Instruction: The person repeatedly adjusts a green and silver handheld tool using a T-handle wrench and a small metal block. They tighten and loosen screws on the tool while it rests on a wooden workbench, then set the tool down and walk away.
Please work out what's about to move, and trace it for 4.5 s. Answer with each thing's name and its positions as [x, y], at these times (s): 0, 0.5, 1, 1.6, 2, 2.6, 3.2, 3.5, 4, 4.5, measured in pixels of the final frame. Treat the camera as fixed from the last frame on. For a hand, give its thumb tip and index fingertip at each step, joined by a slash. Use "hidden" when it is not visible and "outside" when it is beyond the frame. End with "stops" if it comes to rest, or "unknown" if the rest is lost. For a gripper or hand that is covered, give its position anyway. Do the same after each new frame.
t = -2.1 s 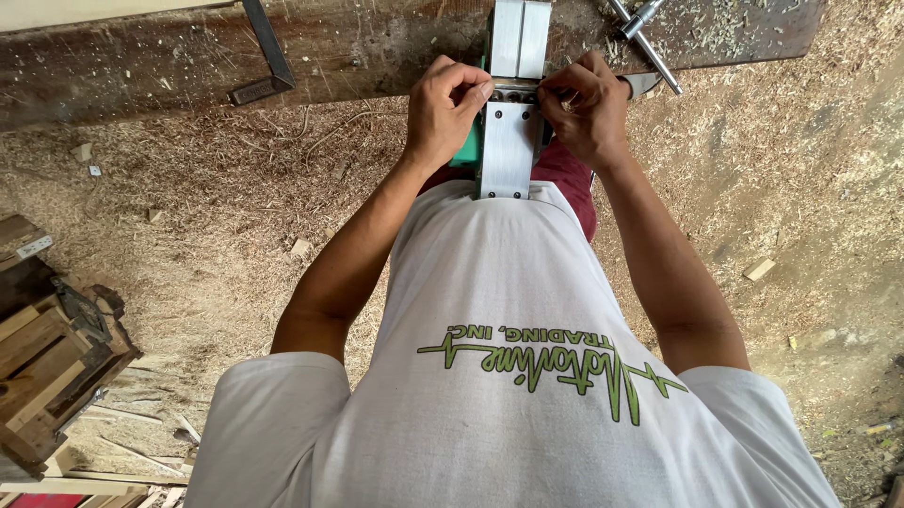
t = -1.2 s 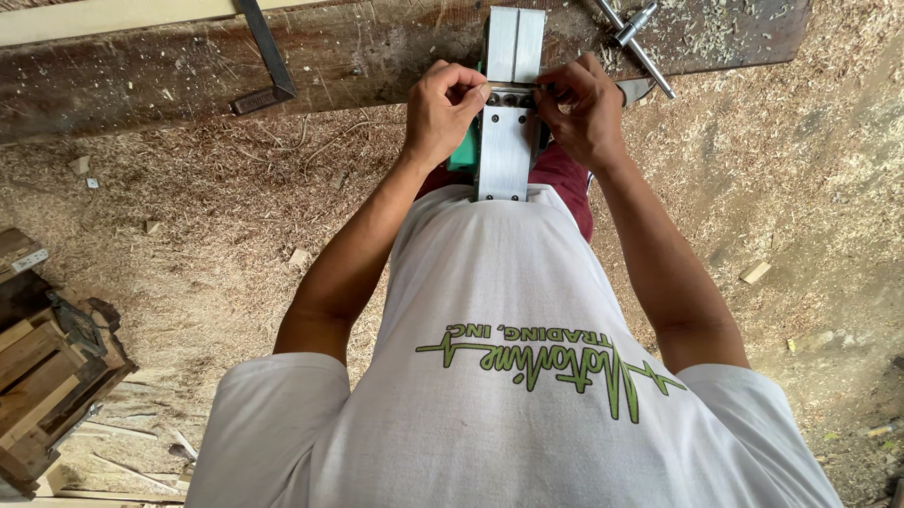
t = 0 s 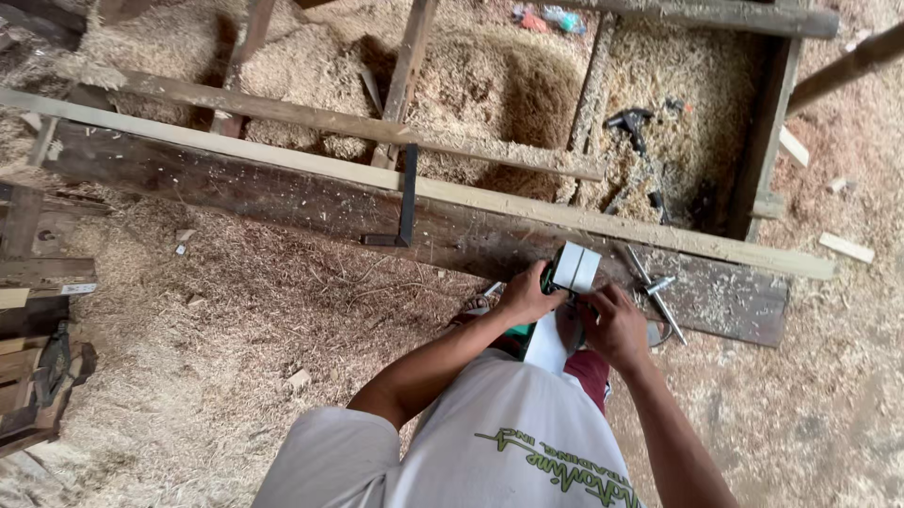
left hand: [566, 293]/[544, 261] [563, 293]/[544, 262] [560, 292]/[552, 266] [560, 293]/[566, 289] [556, 293]/[558, 289] [565, 295]/[570, 288] [555, 289]/[561, 282] [559, 288]/[558, 285] [562, 286]/[559, 286] [550, 287]/[549, 288]

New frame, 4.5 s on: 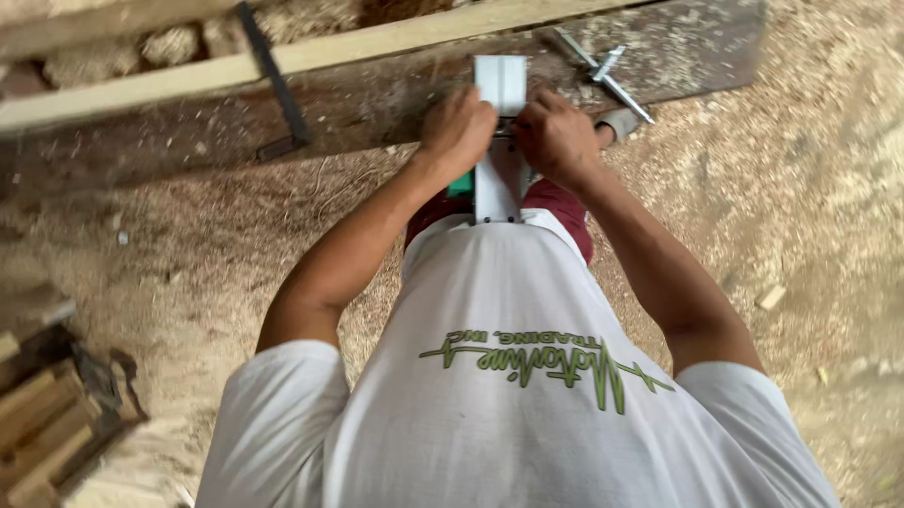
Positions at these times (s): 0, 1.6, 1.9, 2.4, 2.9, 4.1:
green and silver electric planer: [499, 141] [483, 89] [476, 97] [485, 100] stops
metal try square: [282, 99] [298, 132] [354, 139] [479, 116] [490, 113] [474, 135]
left hand: [475, 124]/[475, 125] [302, 132]/[291, 133] [353, 141]/[353, 137] [481, 133]/[472, 113] [490, 125]/[483, 107] [488, 124]/[486, 109]
right hand: [516, 122]/[524, 122] [500, 64]/[532, 27] [504, 58]/[511, 17] [509, 58]/[510, 20] [508, 57]/[504, 33] [474, 79]/[506, 30]

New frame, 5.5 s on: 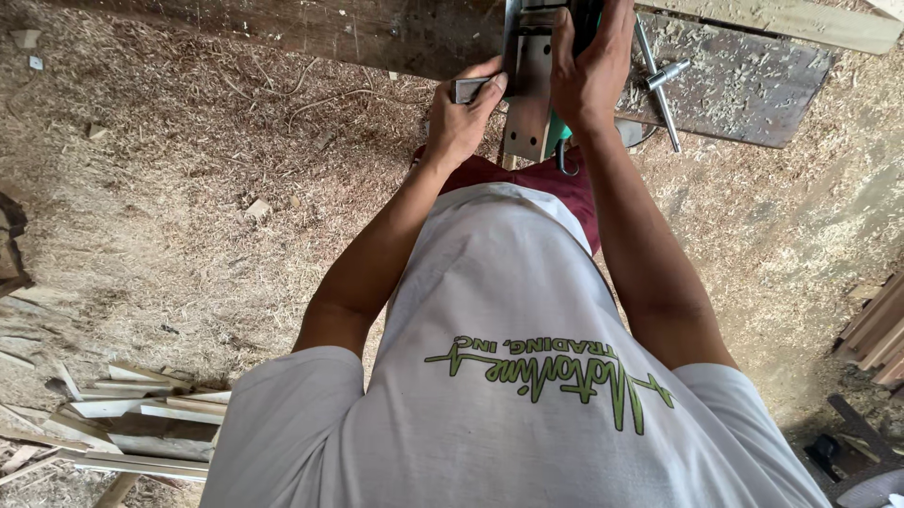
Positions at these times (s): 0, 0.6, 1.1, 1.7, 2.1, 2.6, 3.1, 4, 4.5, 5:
metal try square: [497, 71] [497, 68] [497, 71] [529, 73] [531, 74] [527, 61] [498, 65] [494, 67] stops
left hand: [500, 79]/[502, 57] [502, 79]/[504, 57] [500, 81]/[502, 64] [533, 87]/[533, 65] [535, 88]/[536, 67] [527, 81]/[526, 59] [500, 80]/[500, 63] stops

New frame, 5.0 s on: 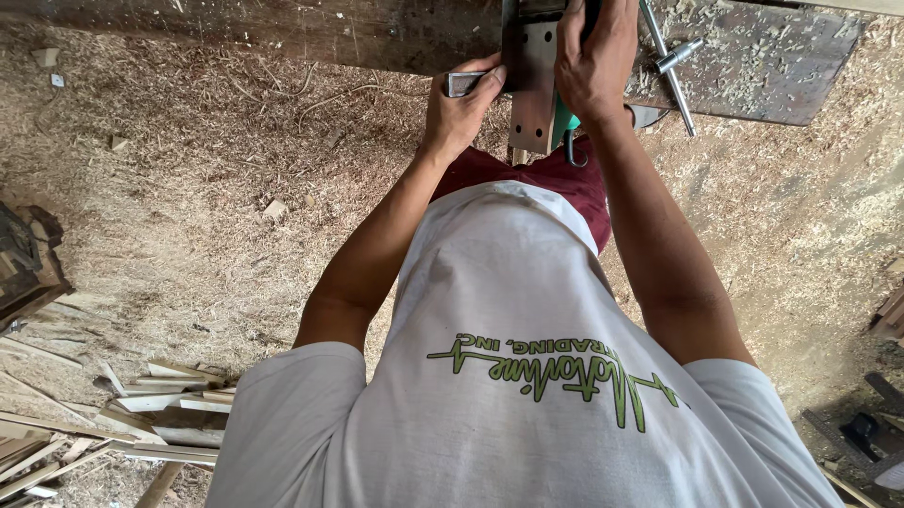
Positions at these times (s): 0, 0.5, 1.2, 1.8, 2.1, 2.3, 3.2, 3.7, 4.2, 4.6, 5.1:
metal try square: [490, 66] [506, 70] [528, 74] [527, 73] [512, 88] [511, 78] [520, 81] [510, 85] [528, 73] [523, 80] [523, 80]
left hand: [497, 76]/[500, 56] [512, 84]/[512, 63] [535, 85]/[533, 64] [536, 83]/[535, 63] [536, 84]/[539, 75] [538, 82]/[543, 76] [536, 83]/[535, 63] [538, 83]/[540, 75] [535, 84]/[536, 64] stops
right hand: [582, 3]/outside [587, 4]/outside [582, 1]/outside outside [547, 23]/outside [546, 17]/outside outside [545, 21]/outside outside outside outside

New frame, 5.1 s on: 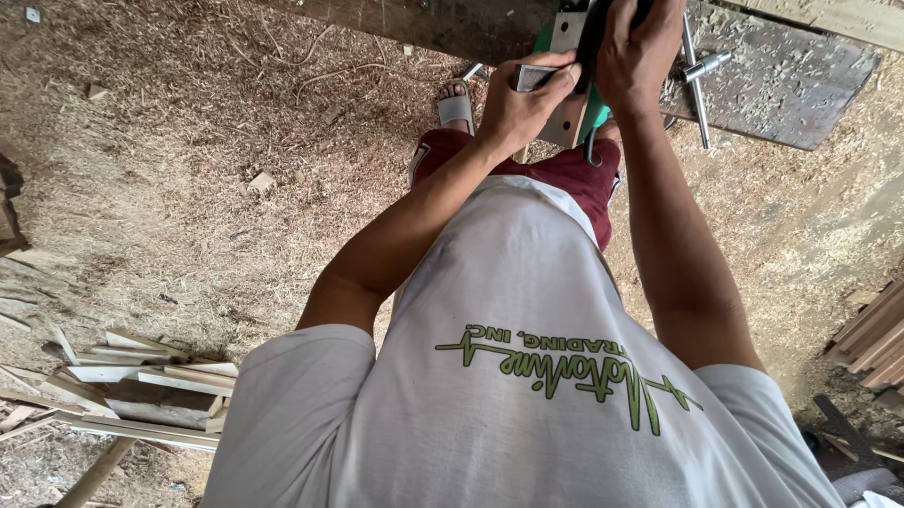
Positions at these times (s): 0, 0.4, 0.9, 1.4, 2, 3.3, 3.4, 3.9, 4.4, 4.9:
green and silver electric planer: [582, 42] [578, 45] [575, 52] [575, 53] [575, 52] [583, 43] [582, 46] [581, 43] [580, 40] [585, 91]
metal try square: [557, 71] [558, 67] [516, 63] [516, 64] [518, 62] [558, 71] [558, 72] [556, 70] [382, 4] [362, 7]
left hand: [574, 73]/[573, 54] [564, 73]/[564, 53] [533, 64]/[533, 44] [535, 65]/[536, 46] [538, 63]/[539, 46] [579, 72]/[576, 54] [579, 72]/[576, 55] [577, 73]/[576, 56] [383, 1]/outside [426, 58]/[410, 46]
right hand: outside outside [636, 1]/[635, 7] outside/[635, 10] [631, 2]/[639, 6] outside outside outside [614, 3]/outside [640, 81]/[641, 69]

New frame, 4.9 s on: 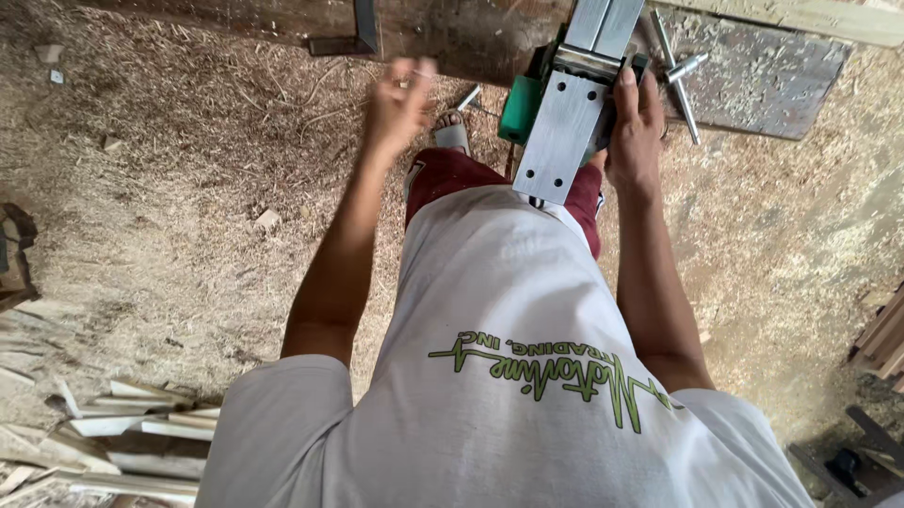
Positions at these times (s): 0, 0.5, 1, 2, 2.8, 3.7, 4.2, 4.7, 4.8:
green and silver electric planer: [576, 87] [553, 108] [557, 104] [569, 94] stops
T-handle socket wrench: [675, 75] [675, 75] [675, 75] [675, 75] [638, 97] [622, 76] [616, 92] stops
left hand: [423, 65]/[408, 59] [516, 124]/[514, 109] [523, 127]/[508, 103] [554, 66]/[542, 43] [562, 67]/[543, 46] stops
right hand: [628, 72]/[628, 64] [601, 104]/[601, 79] [605, 98]/[601, 83] [651, 76]/[683, 57] [631, 113]/[612, 110] [644, 101]/[609, 107] [617, 102]/[602, 100] [629, 65]/[606, 74] [635, 66]/[612, 77]

